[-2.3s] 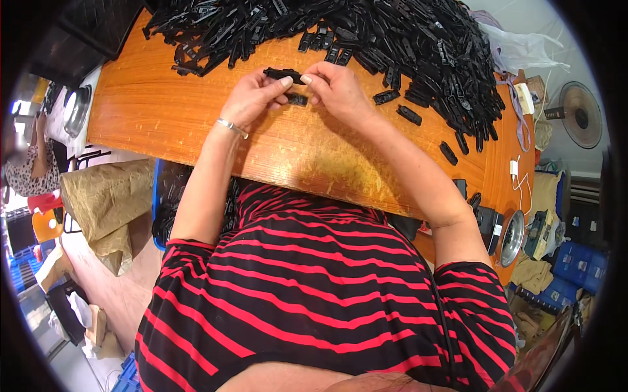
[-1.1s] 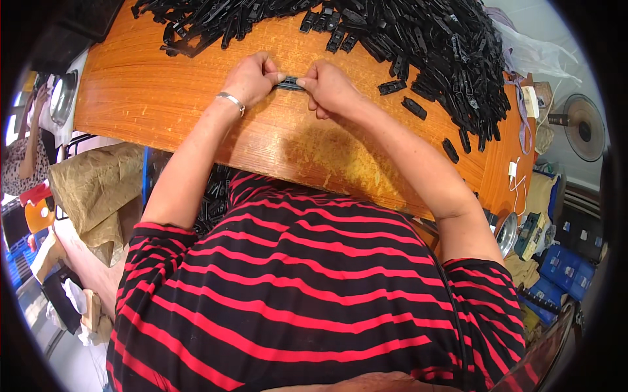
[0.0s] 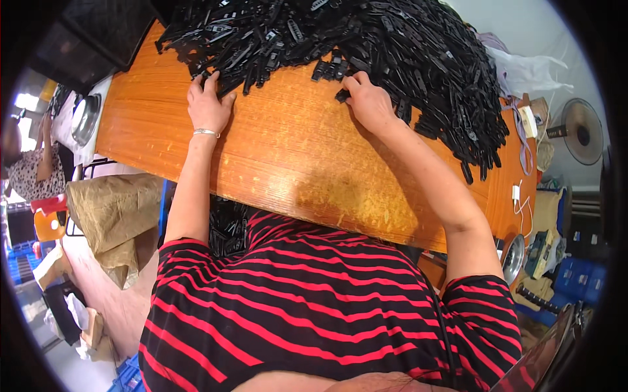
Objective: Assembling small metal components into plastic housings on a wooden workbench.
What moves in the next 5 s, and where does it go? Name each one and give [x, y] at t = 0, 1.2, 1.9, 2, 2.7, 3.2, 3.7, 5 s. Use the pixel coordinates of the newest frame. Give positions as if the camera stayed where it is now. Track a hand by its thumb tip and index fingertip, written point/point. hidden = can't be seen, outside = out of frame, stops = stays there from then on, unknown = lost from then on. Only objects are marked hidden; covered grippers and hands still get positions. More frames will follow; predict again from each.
black plastic housing: [343, 94] [299, 147] [299, 146] [299, 146] [299, 146] [301, 146] [304, 148] hidden
slotted black latch insert: hidden [273, 114] [282, 114] [282, 112] [297, 130] [301, 139] [304, 143] hidden
left hand: [230, 93]/[215, 73] [264, 122]/[263, 109] [285, 123]/[276, 126] [292, 122]/[283, 127] [285, 124]/[282, 122] [291, 135]/[288, 136] [294, 141]/[288, 141] [182, 178]/[179, 173]
right hand: [349, 98]/[348, 85] [303, 155]/[311, 144] [289, 141]/[296, 122] [290, 138]/[297, 121] [309, 127]/[311, 131] [310, 134]/[315, 136] [309, 138]/[317, 139] [404, 132]/[406, 121]

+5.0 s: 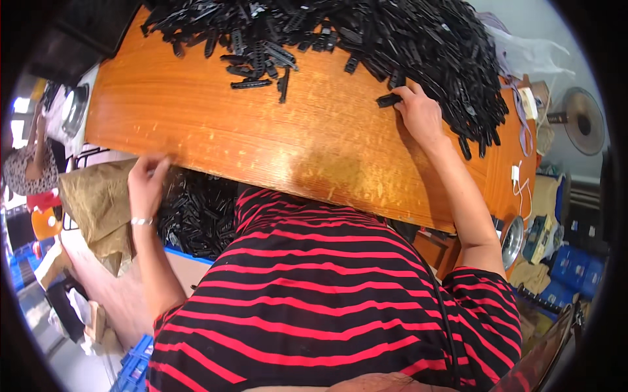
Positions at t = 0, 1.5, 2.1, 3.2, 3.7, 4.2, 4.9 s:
black plastic housing: [389, 100] [287, 122] [285, 123] hidden hidden hidden hidden
slotted black latch insert: [251, 84] [286, 115] [286, 118] hidden hidden hidden hidden
black plastic housing: [450, 158] [450, 158] [450, 158] [448, 157] [413, 130] [333, 120] [301, 115]
left hand: [168, 162]/[165, 156] [280, 108]/[274, 106] [281, 114]/[271, 115] [167, 177]/[172, 177] [186, 185]/[187, 188] [251, 112]/[244, 104] [283, 105]/[283, 93]
right hand: [396, 104]/[398, 93] [295, 109]/[303, 113] [294, 116]/[306, 120] [451, 161]/[459, 157] [409, 137]/[418, 128] [333, 127]/[339, 116] [305, 92]/[311, 76]

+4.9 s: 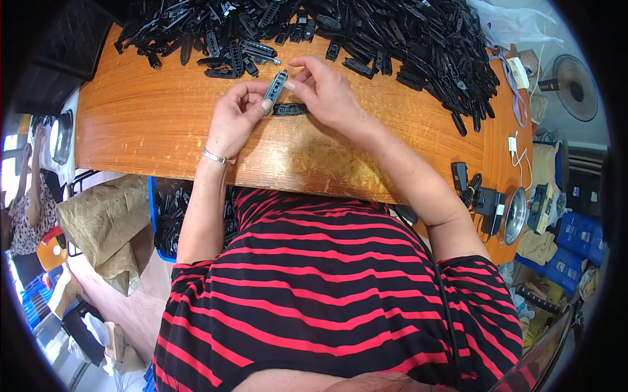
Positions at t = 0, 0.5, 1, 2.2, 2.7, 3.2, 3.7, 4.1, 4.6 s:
black plastic housing: [289, 110] [289, 110] [293, 110] [295, 123] [243, 155] hidden hidden hidden hidden
slotted black latch insert: [276, 89] [280, 89] [291, 104] [294, 118] [244, 151] hidden hidden hidden hidden
black plastic housing: [358, 68] [358, 68] [358, 68] [358, 68] [358, 68] [358, 68] [295, 71] [290, 81] [285, 110]
slotted black latch insert: [222, 73] [222, 73] [222, 73] [222, 73] [222, 73] [222, 73] [220, 76] [241, 94] [258, 103]
left hand: [268, 101]/[267, 88] [278, 86]/[271, 82] [283, 98]/[276, 100] [283, 117]/[278, 110] [236, 162]/[237, 158] [191, 194]/[189, 193] [217, 82]/[213, 68] [236, 98]/[230, 90] [253, 108]/[248, 104]
right hand: [289, 85]/[293, 67] [291, 94]/[285, 83] [297, 100]/[308, 104] [302, 114]/[312, 113] [335, 97]/[341, 89] [350, 65]/[354, 42] [316, 79]/[313, 65] [314, 89]/[311, 75] [303, 101]/[305, 105]

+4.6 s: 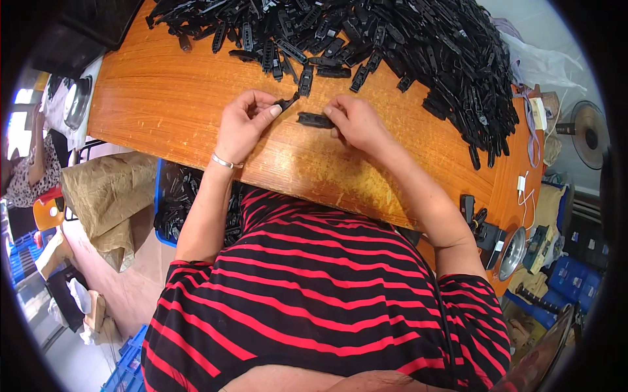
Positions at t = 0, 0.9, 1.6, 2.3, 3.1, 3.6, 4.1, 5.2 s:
black plastic housing: [316, 121] [318, 122] [301, 137] hidden hidden hidden hidden hidden
slotted black latch insert: [284, 104] [318, 116] [301, 132] hidden hidden hidden hidden hidden
black plastic housing: [359, 79] [359, 79] [359, 79] [347, 94] [313, 119] [314, 122] [315, 122] hidden
slotted black latch insert: hidden hidden hidden hidden [307, 89] [317, 113] [315, 115] hidden
left hand: [277, 108]/[273, 103] [307, 109]/[302, 110] [281, 127]/[268, 128] [277, 74]/[283, 61] [308, 96]/[306, 81] [308, 103]/[304, 101] [306, 106]/[299, 106] [201, 131]/[196, 124]
right hand: [327, 110]/[329, 114] [326, 115]/[334, 118] [322, 125]/[334, 126] [355, 97]/[359, 89] [319, 91]/[320, 91] [326, 114]/[331, 119] [322, 116]/[333, 119] [317, 80]/[310, 71]

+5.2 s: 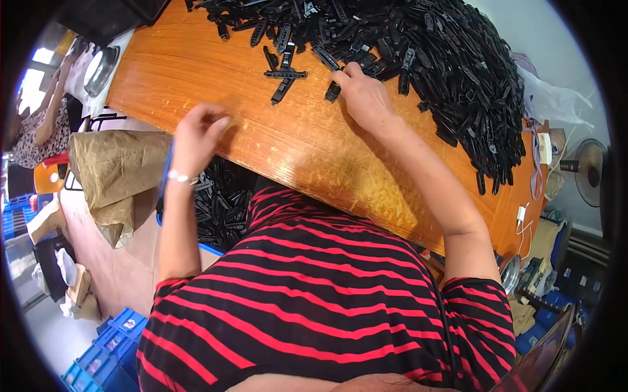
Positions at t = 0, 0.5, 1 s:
black plastic housing: [335, 89] [317, 122] [320, 122]
slotted black latch insert: [283, 89] [309, 84] [318, 106]
slotted black latch insert: [286, 73] [302, 72] [301, 78]
left hand: [225, 120]/[220, 113] [301, 85]/[299, 78] [310, 93]/[310, 98]
right hand: [343, 89]/[337, 79] [321, 128]/[329, 112] [331, 104]/[335, 101]

